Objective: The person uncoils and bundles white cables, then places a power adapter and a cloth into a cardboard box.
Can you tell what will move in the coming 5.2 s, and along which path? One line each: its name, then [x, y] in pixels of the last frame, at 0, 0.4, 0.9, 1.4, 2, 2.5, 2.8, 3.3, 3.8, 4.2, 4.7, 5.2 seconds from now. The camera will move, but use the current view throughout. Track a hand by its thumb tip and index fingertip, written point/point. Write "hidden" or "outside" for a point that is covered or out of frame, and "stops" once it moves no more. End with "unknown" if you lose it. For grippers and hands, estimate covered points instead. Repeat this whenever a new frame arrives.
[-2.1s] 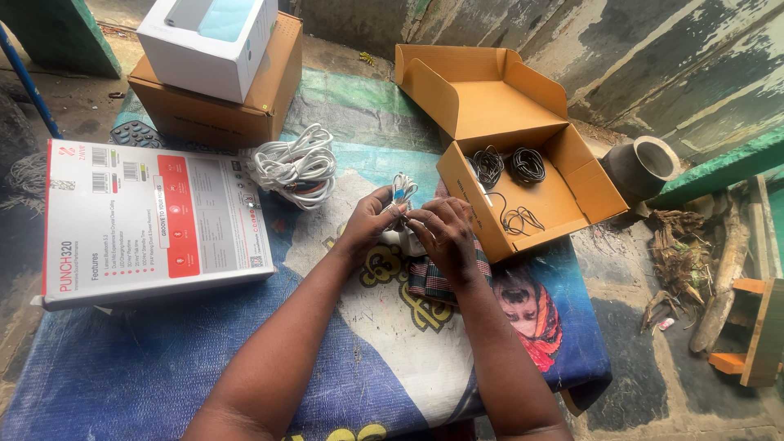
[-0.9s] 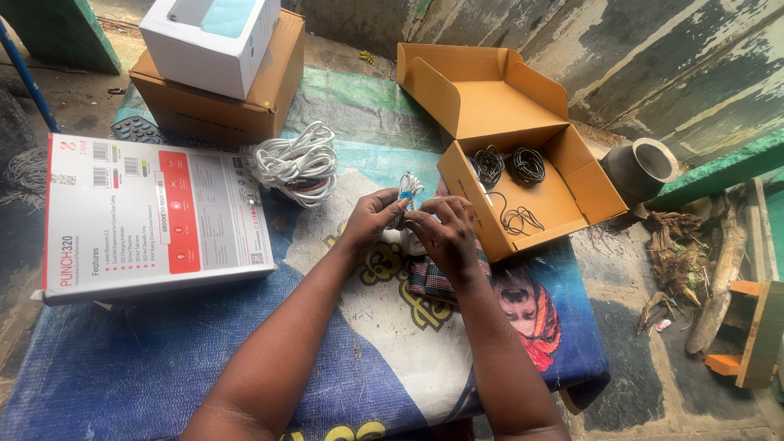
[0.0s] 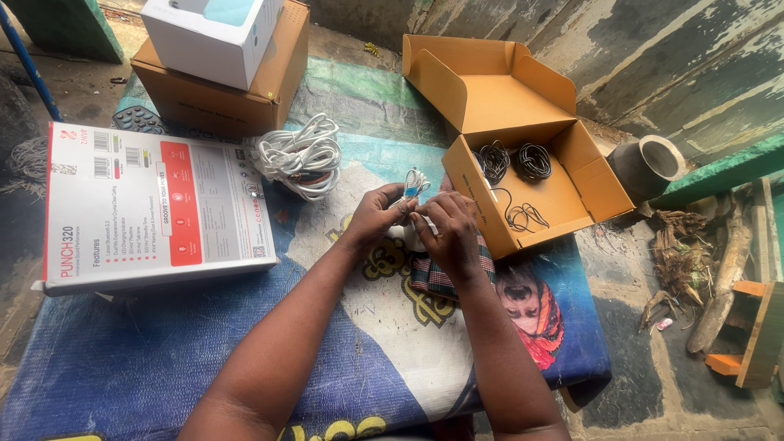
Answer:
right hand: [413, 215]/[419, 212] [423, 210]/[428, 215] [421, 218]/[427, 216] [433, 212]/[429, 213] [429, 220]/[421, 214] [418, 220]/[422, 212] [419, 219]/[423, 210] [418, 216]/[422, 207] [419, 217]/[417, 210] [426, 210]/[432, 210] [424, 209]/[431, 213] [422, 215]/[428, 217]

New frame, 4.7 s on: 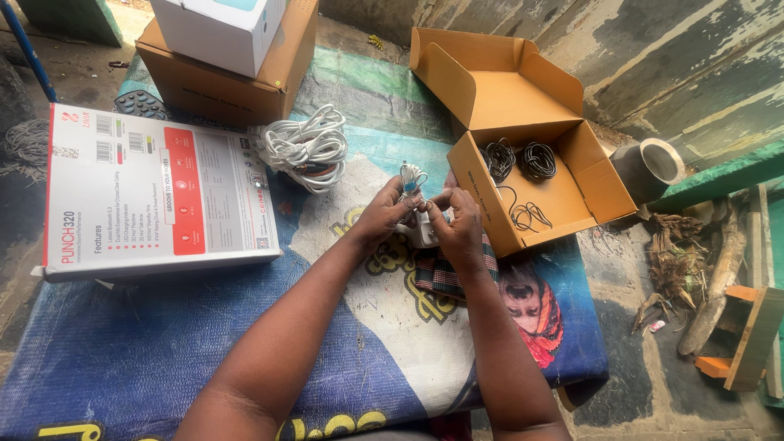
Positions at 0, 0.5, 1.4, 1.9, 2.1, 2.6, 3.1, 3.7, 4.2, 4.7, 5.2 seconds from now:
left hand: [419, 199]/[420, 187] [421, 202]/[419, 185] [420, 203]/[419, 182] [418, 208]/[418, 184] [419, 211]/[423, 189] [425, 217]/[427, 197] stops

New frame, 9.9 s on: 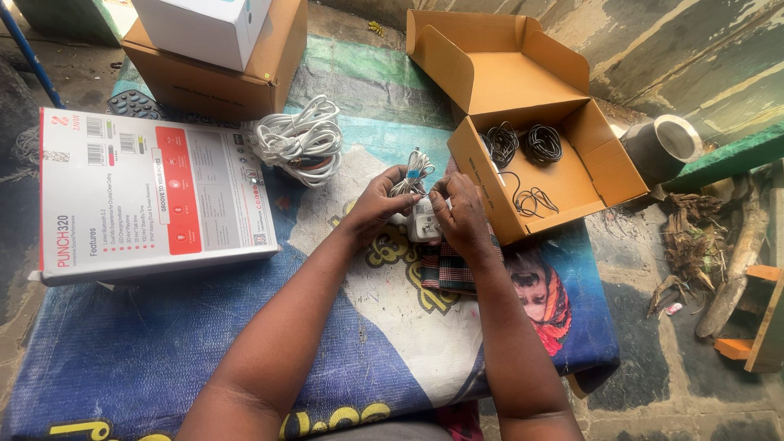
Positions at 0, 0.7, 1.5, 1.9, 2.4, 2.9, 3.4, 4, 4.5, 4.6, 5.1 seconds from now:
left hand: [418, 200]/[420, 176] [419, 202]/[422, 177] [411, 197]/[419, 175] [416, 201]/[420, 178] [417, 202]/[419, 177] [417, 199]/[417, 174] [421, 204]/[422, 181] [419, 203]/[418, 178] [418, 202]/[416, 177] [419, 203]/[417, 176] [409, 184]/[411, 166]
right hand: [432, 194]/[437, 195] [432, 194]/[438, 190] [419, 200]/[425, 195] [430, 192]/[435, 200] [428, 199]/[434, 203] [424, 206]/[430, 208] [430, 205]/[430, 203] [431, 207]/[433, 204] [416, 212]/[427, 209] [415, 209]/[426, 201] [429, 200]/[436, 206]

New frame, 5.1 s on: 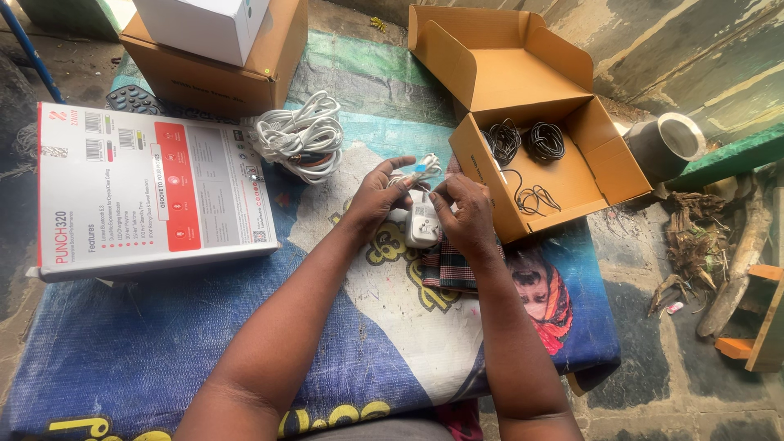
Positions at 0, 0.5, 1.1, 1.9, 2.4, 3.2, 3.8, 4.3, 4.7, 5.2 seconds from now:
white power adapter with cable: [421, 218] [418, 209] [419, 207] [427, 210] [426, 209] [423, 209] [422, 207] [418, 203] [428, 200] [431, 205]
small white twist tie: [428, 187] [467, 176] [457, 179] hidden hidden hidden hidden hidden hidden hidden
left hand: [412, 181]/[414, 162] [403, 171]/[405, 157] [408, 175]/[405, 155] [426, 191]/[432, 168] [420, 188]/[425, 165] [399, 159]/[408, 153] [419, 180]/[423, 171] [374, 148]/[390, 144] [351, 115]/[372, 109] outside
right hand: [431, 196]/[438, 203] [472, 181]/[476, 188] [462, 184]/[469, 190] [436, 190]/[445, 173] [439, 188]/[445, 188] [493, 178]/[500, 180] [451, 190]/[457, 182] [400, 230]/[427, 164] [414, 208]/[429, 180] [409, 214]/[422, 189]

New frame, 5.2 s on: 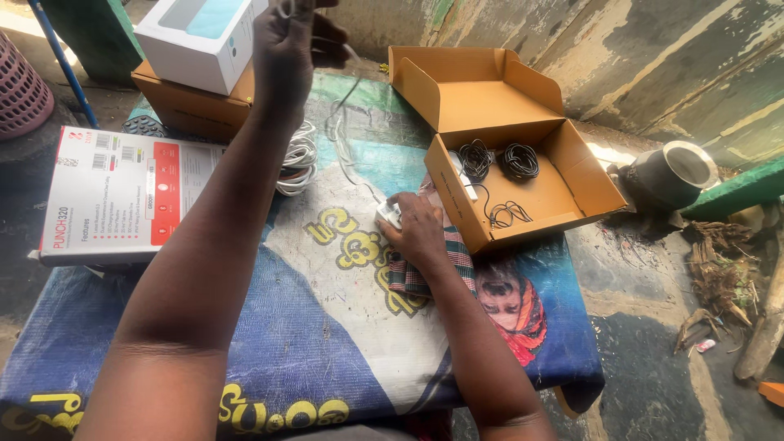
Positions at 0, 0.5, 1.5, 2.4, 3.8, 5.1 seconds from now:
white power adapter with cable: [388, 213] [390, 215] [356, 204] [362, 204] [361, 195] [356, 217]
plaid cloth: [431, 266] [431, 266] [431, 266] [431, 266] [344, 218] [368, 190]
right hand: [380, 226]/[392, 204] [380, 232]/[392, 200] [374, 223]/[370, 199] unknown

